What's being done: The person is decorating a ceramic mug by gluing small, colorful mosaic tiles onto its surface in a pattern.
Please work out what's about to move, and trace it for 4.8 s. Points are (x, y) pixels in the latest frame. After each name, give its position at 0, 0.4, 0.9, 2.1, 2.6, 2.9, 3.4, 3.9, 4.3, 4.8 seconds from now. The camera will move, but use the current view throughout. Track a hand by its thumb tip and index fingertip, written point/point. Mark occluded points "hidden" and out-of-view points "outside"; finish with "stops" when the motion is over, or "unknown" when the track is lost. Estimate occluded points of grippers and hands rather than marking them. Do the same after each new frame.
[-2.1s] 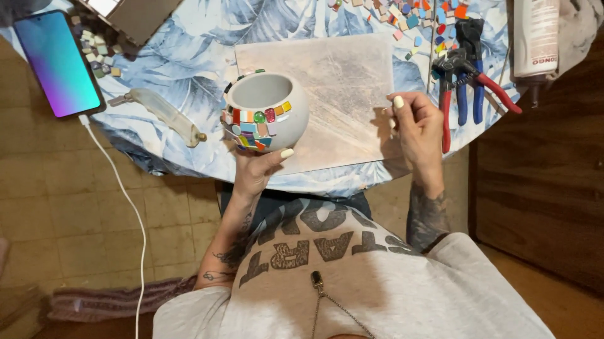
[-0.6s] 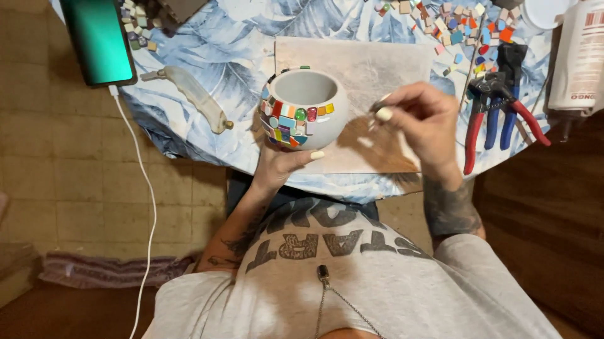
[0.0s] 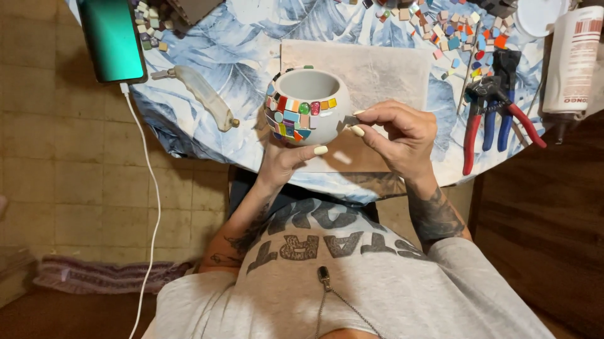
small dark green mosaic tile: (350, 121) (385, 63) (386, 46) stops
dark gray rectangular mosaic tile: hidden hidden hidden outside (400, 19) (387, 54) (386, 61) (387, 62) (385, 64) (388, 69)
left hand: (326, 152)/(316, 120) (326, 148)/(312, 109) (318, 150)/(306, 119) (330, 140)/(312, 96) (329, 138)/(315, 96) (327, 139)/(311, 93) stops
right hand: (353, 127)/(362, 116) (390, 66)/(393, 61) outside (410, 2)/outside (413, 16)/(410, 11) (397, 42)/(386, 47) (402, 49)/(386, 52) (405, 51)/(390, 55) (401, 56)/(392, 59) (397, 72)/(398, 61)

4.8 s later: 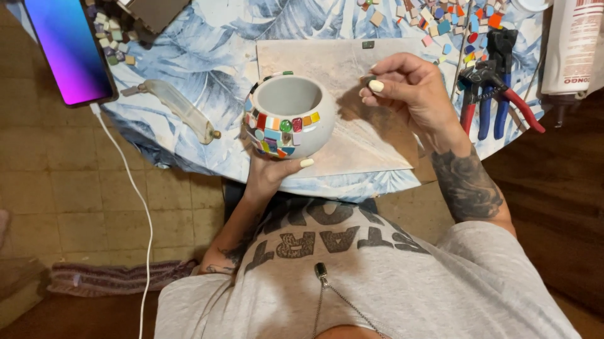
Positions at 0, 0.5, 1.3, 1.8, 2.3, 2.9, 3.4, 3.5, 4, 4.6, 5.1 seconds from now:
gray ceramic mug with mosaic tiles: (289, 116) (288, 121) (287, 123) (285, 123) (287, 123) stops
dark gray rectangular mosaic tile: (366, 82) (349, 144) (340, 140) (304, 144) (304, 143) (300, 144) (302, 146) (310, 135) (307, 138) (305, 136) (305, 133)
left hand: (307, 161)/(284, 109) (308, 168)/(295, 130) (308, 170)/(296, 133) (307, 171)/(292, 133) (308, 170)/(293, 128) (305, 173)/(296, 142) (305, 172)/(293, 135) (305, 173)/(292, 133) (306, 171)/(291, 133) (307, 172)/(295, 132) (308, 171)/(297, 134)
right hand: (376, 85)/(376, 73) (350, 149)/(355, 130) (346, 141)/(351, 135) (310, 146)/(319, 137) (309, 142)/(321, 133) (306, 142)/(309, 141) (315, 151)/(324, 135) (324, 169)/(331, 139) (316, 186)/(305, 145) (322, 189)/(305, 143) (337, 193)/(321, 146)

